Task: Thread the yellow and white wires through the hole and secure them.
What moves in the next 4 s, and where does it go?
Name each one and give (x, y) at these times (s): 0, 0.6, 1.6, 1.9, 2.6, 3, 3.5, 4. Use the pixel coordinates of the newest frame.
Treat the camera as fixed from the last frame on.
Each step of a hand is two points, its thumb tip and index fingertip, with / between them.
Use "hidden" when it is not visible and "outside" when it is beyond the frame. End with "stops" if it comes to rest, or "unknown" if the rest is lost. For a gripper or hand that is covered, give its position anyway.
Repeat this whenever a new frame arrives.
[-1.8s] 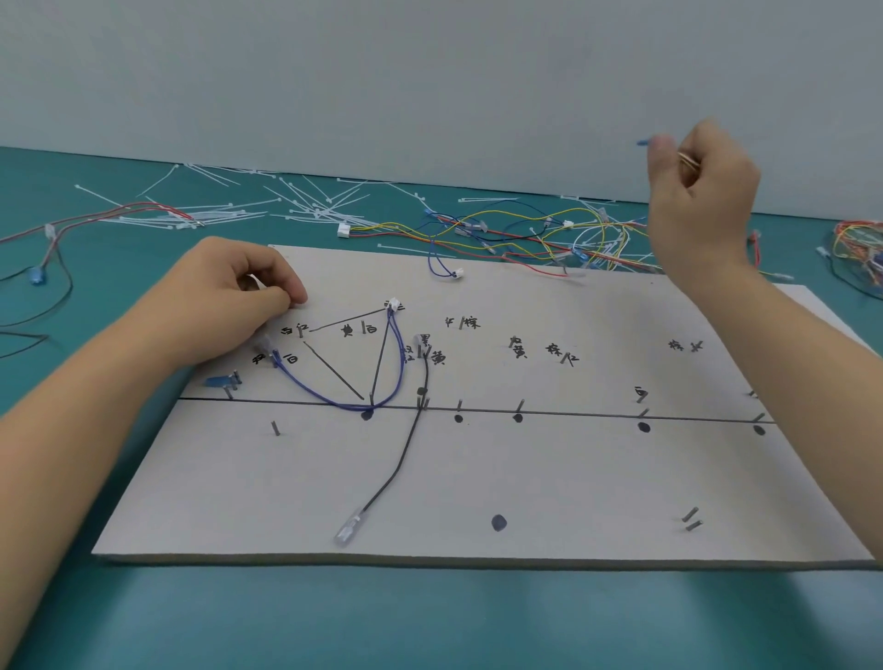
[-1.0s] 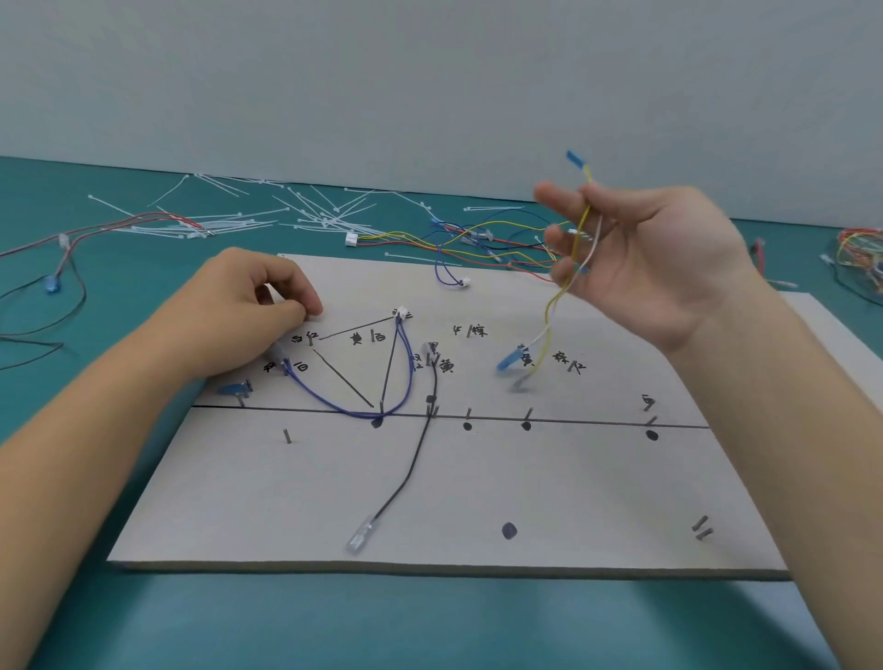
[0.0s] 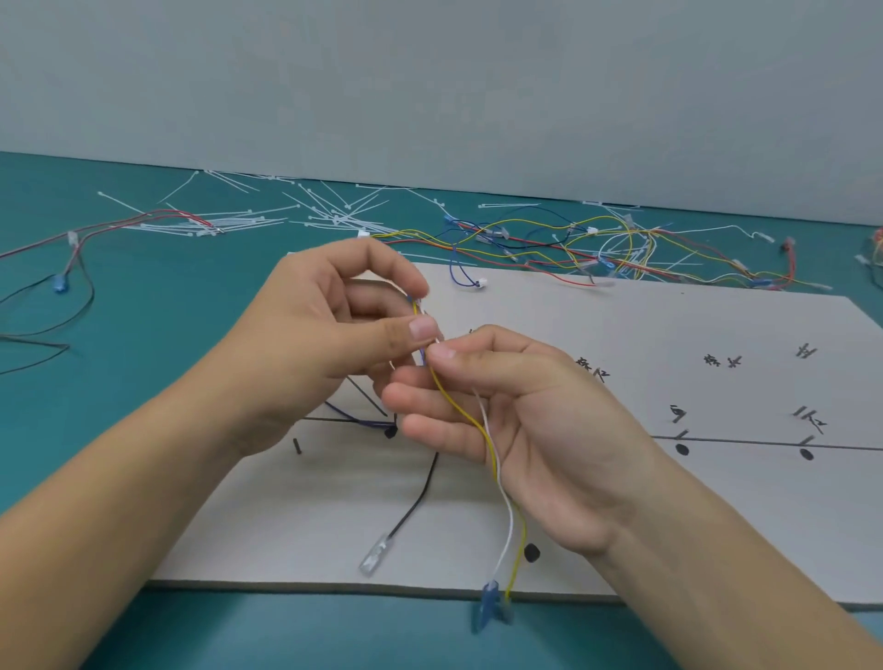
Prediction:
yellow and white wire pair with blue connectors: (476, 419) (377, 301) (388, 332) (389, 341) (392, 357) (395, 373) (394, 375) (395, 388)
left hand: (428, 329)/(413, 300) (367, 298)/(326, 273) (360, 323)/(360, 331) (368, 336)/(365, 340) (352, 351)/(365, 358) (357, 356)/(383, 356) (365, 362)/(373, 368) (372, 378)/(381, 387)
right hand: (425, 363)/(435, 363) (440, 354)/(432, 343) (465, 394)/(419, 369) (454, 395)/(423, 387) (433, 400)/(410, 402) (443, 419)/(411, 408) (425, 422)/(414, 419) (421, 453)/(412, 447)

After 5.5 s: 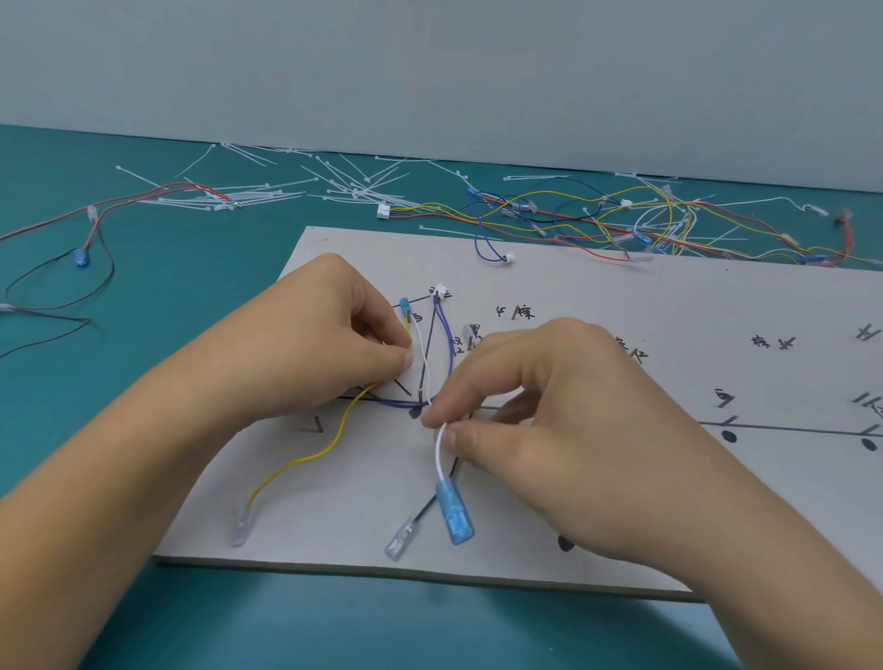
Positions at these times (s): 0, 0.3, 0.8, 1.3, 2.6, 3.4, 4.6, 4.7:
yellow and white wire pair with blue connectors: (422, 366) (421, 366) (397, 398) (411, 379) (418, 385) (415, 397) stops
left hand: (406, 352)/(410, 360) (405, 358)/(417, 359) (403, 351)/(409, 368) (400, 384)/(408, 387) (377, 410)/(369, 414) (366, 379)/(359, 380) (303, 323)/(318, 319) (303, 326)/(319, 323)
right hand: (437, 431)/(421, 424) (412, 441)/(407, 426) (362, 459)/(395, 458) (410, 410)/(413, 412) (431, 412)/(408, 406) (447, 428)/(421, 429) (466, 415)/(409, 395) (465, 415)/(410, 394)

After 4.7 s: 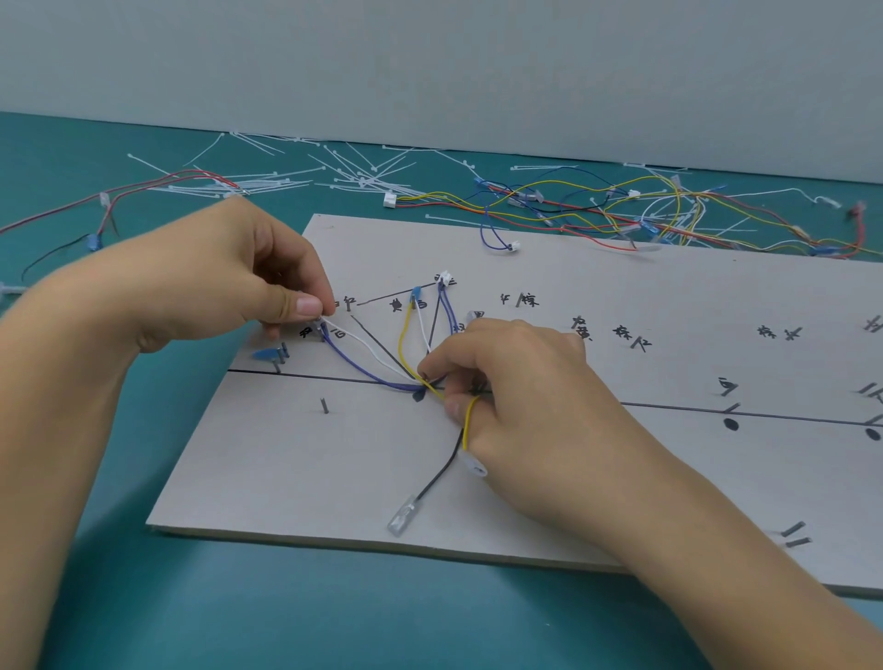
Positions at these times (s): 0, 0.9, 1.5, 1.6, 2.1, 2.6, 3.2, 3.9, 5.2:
yellow and white wire pair with blue connectors: (418, 378) (418, 381) (428, 390) (432, 388) (445, 384) (456, 385) (459, 391) stops
left hand: (310, 312)/(325, 308) (319, 326)/(327, 309) (426, 378)/(425, 373) (425, 378)/(427, 378) (425, 380)/(421, 383) (453, 382)/(422, 378) (452, 382)/(427, 371) (452, 384)/(436, 370) (454, 382)/(438, 370)
right hand: (467, 399)/(413, 378) (458, 402)/(413, 369) (473, 405)/(457, 377) (478, 396)/(468, 374) (525, 372)/(524, 366) (538, 368)/(534, 362) (529, 327)/(519, 324) (499, 318)/(489, 292) (473, 330)/(484, 294)

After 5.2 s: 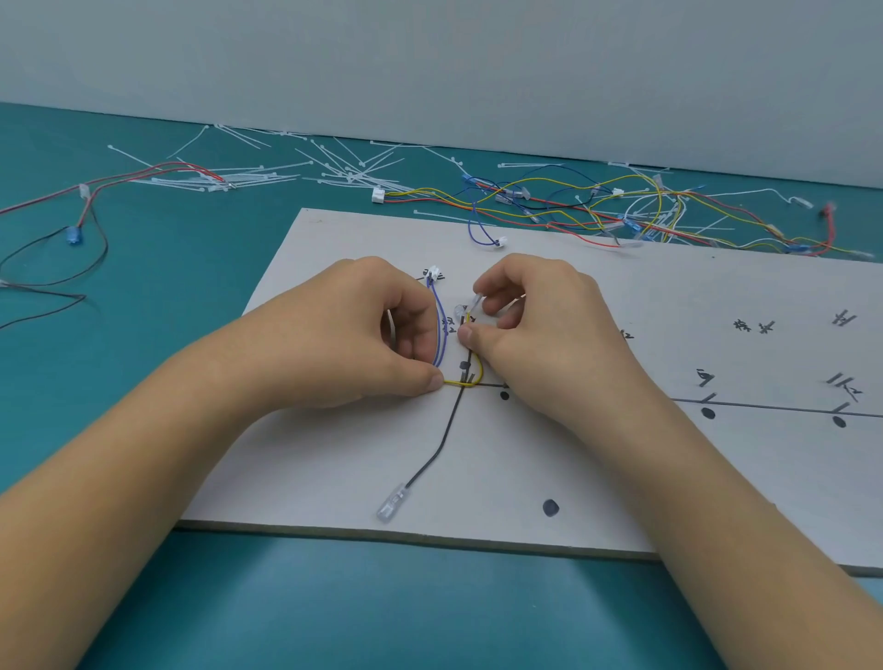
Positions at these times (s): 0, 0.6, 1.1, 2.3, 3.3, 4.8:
left hand: (442, 374)/(427, 361) (442, 376)/(425, 364) (441, 376)/(427, 363) (440, 374)/(428, 367) (451, 375)/(436, 359) (443, 358)/(427, 338)
right hand: (461, 324)/(472, 288) (470, 321)/(469, 278) (474, 323)/(463, 293) (481, 314)/(462, 302) (487, 315)/(467, 318) (509, 331)/(471, 284)

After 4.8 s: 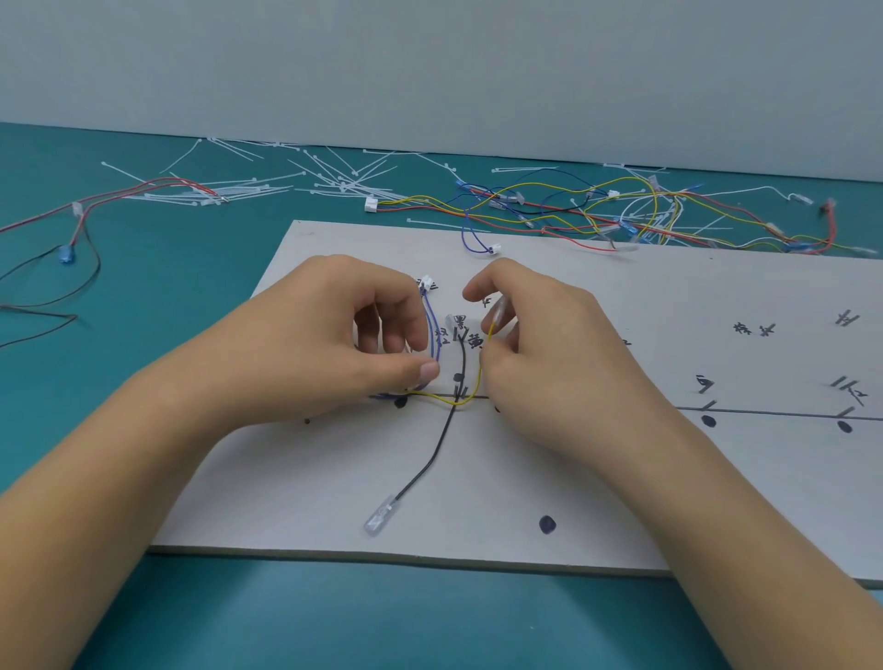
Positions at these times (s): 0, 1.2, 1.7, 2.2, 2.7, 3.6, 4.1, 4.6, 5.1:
yellow and white wire pair with blue connectors: (435, 398) (429, 393) (410, 392) (411, 393) (425, 395) (435, 392) (439, 393) (424, 391) (422, 391)
left hand: (435, 372)/(419, 352) (420, 393)/(413, 358) (387, 342)/(376, 334) (407, 323)/(402, 319) (447, 360)/(458, 346) (455, 364)/(466, 353) (452, 368)/(465, 355) (437, 345)/(447, 347) (432, 342)/(443, 349)
right hand: (503, 341)/(463, 295) (516, 336)/(490, 342) (515, 336)/(483, 301) (488, 335)/(472, 299) (464, 330)/(464, 321) (497, 331)/(470, 329) (484, 344)/(466, 329) (486, 336)/(463, 327) (494, 334)/(468, 330)

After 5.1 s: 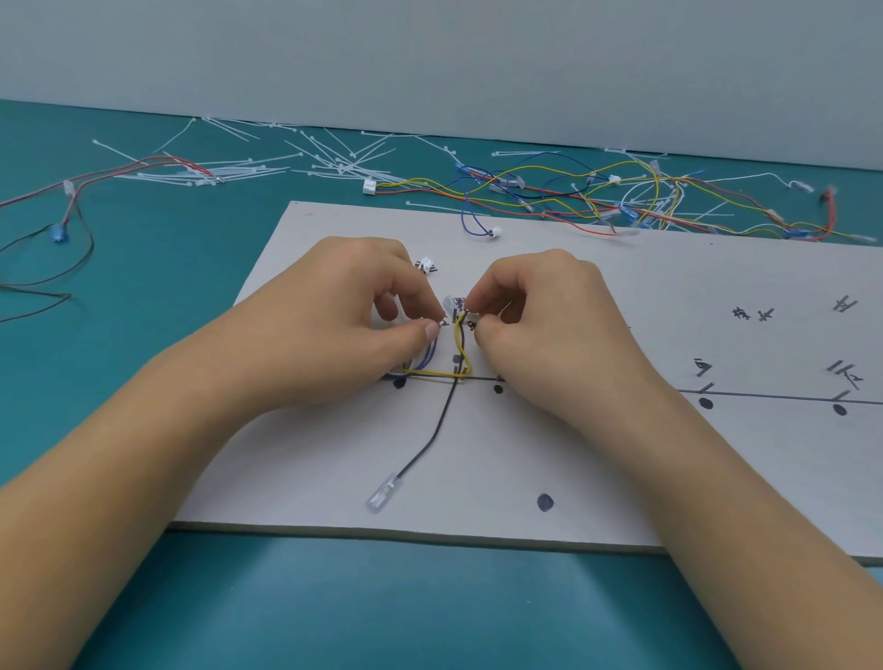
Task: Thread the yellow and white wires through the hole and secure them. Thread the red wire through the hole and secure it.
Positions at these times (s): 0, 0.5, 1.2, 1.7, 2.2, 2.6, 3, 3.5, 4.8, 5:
red wire with blue connector: (586, 202) (586, 202) (586, 202) (586, 202) (586, 202) (586, 202) (586, 202) (586, 202) (500, 101) (420, 65)
left hand: (432, 323)/(442, 330) (417, 310)/(434, 320) (348, 250)/(358, 271) (338, 271)/(348, 279) (337, 287)/(346, 283) (336, 284)/(350, 284) (334, 283)/(348, 284) (337, 279)/(351, 284) (349, 282)/(357, 282) (357, 237)/(351, 199)
right hand: (494, 317)/(467, 312) (485, 324)/(461, 299) (517, 293)/(497, 278) (537, 304)/(512, 287) (551, 309)/(521, 293) (540, 303)/(522, 293) (530, 307)/(517, 297) (513, 224)/(492, 222) (510, 96)/(498, 89) (446, 84)/(412, 62)

